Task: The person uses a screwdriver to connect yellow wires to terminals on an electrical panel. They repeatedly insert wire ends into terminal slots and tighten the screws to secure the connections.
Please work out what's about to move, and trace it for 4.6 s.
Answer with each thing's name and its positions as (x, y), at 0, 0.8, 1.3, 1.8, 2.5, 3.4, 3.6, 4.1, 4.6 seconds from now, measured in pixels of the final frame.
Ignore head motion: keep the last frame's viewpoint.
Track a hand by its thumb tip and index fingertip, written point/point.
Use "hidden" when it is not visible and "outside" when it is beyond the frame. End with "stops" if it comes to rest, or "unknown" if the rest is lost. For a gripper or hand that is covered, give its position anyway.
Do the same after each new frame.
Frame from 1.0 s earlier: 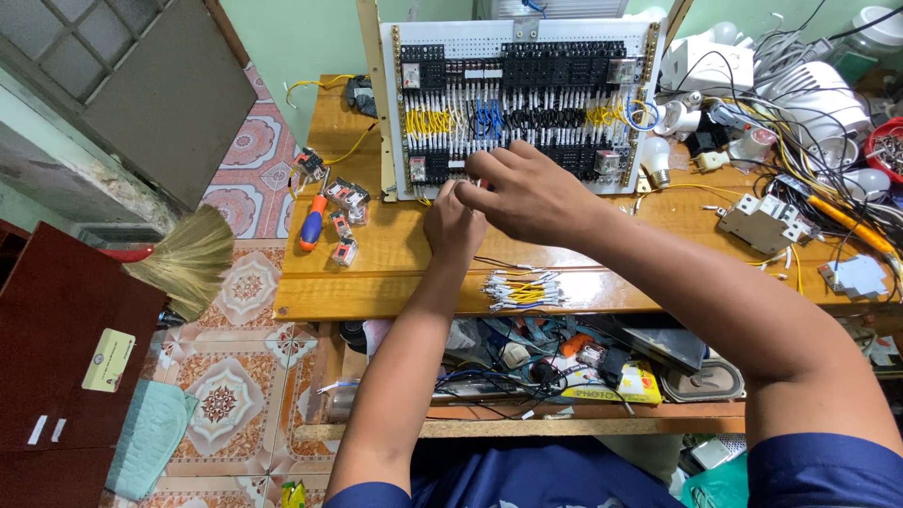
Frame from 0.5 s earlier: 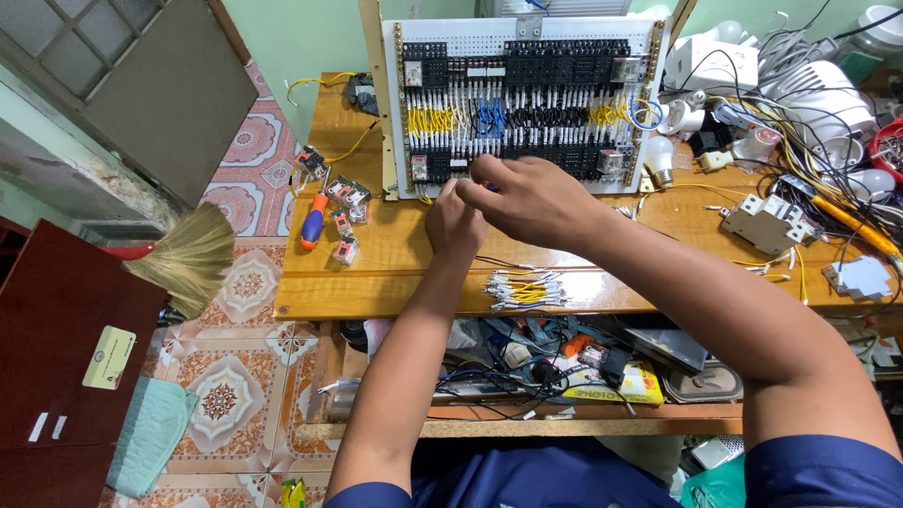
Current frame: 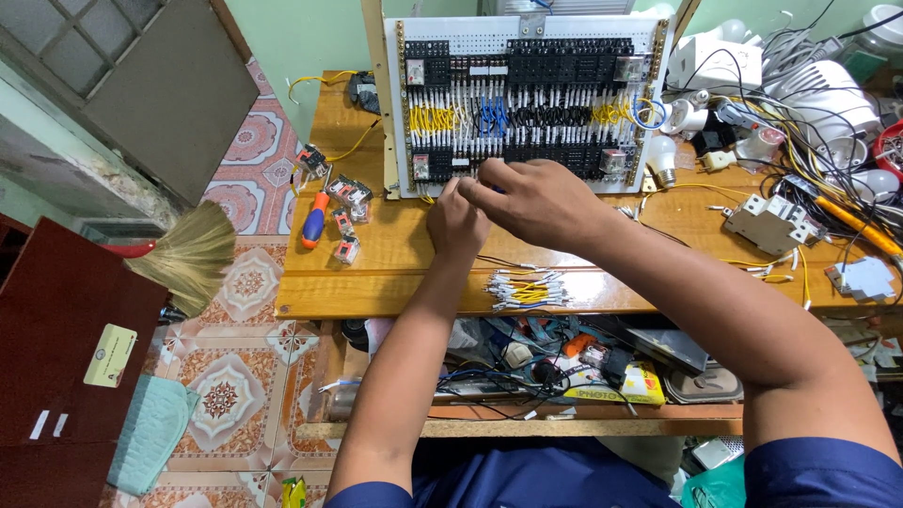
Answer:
orange and blue screwdriver: (497, 180) (514, 174) (518, 179) (520, 179) (500, 175) (492, 177) stops
right hand: (494, 200)/(473, 196) (529, 184)/(520, 185) (529, 191)/(520, 186) (529, 193)/(520, 188) (505, 192)/(506, 192) (501, 202)/(481, 186) (496, 202)/(480, 185) (494, 202)/(482, 188) (492, 205)/(489, 193)

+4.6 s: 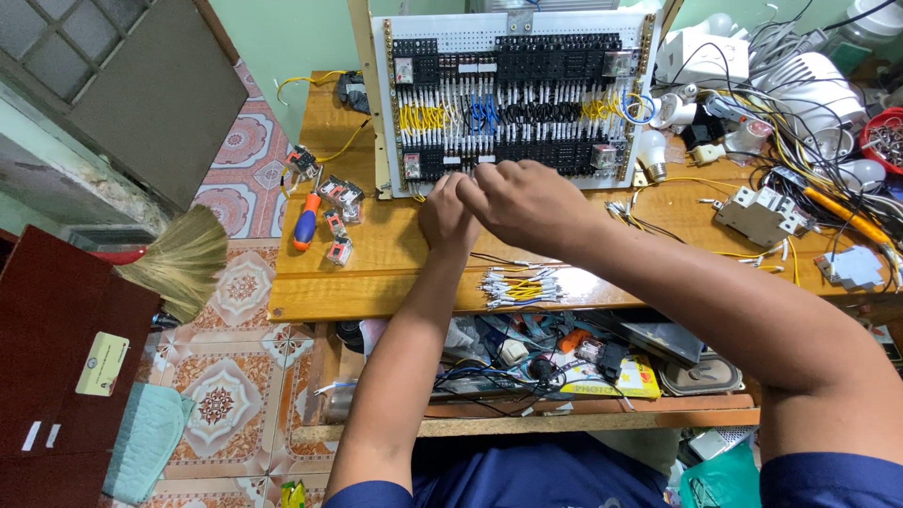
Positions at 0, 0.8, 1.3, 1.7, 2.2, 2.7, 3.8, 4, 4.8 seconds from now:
orange and blue screwdriver: (480, 178) (483, 173) (482, 173) (511, 175) (547, 178) (525, 233) (515, 226) (516, 228) (525, 228)
bunch of yellow wires: (419, 198) (420, 199) (419, 199) (419, 199) (431, 201) (443, 203) (446, 200) (446, 199) (455, 201)
left hand: (474, 187)/(470, 194) (469, 189)/(469, 194) (464, 190)/(468, 195) (465, 192)/(467, 197) (472, 195)/(466, 207) (412, 202)/(407, 207) (422, 204)/(411, 207) (420, 203)/(411, 208) (456, 210)/(451, 197)
right hand: (482, 203)/(479, 191) (487, 190)/(463, 169) (489, 193)/(468, 172) (464, 192)/(484, 187) (533, 132)/(545, 145) (485, 205)/(473, 195) (484, 213)/(464, 184) (483, 213)/(464, 184) (486, 206)/(468, 189)

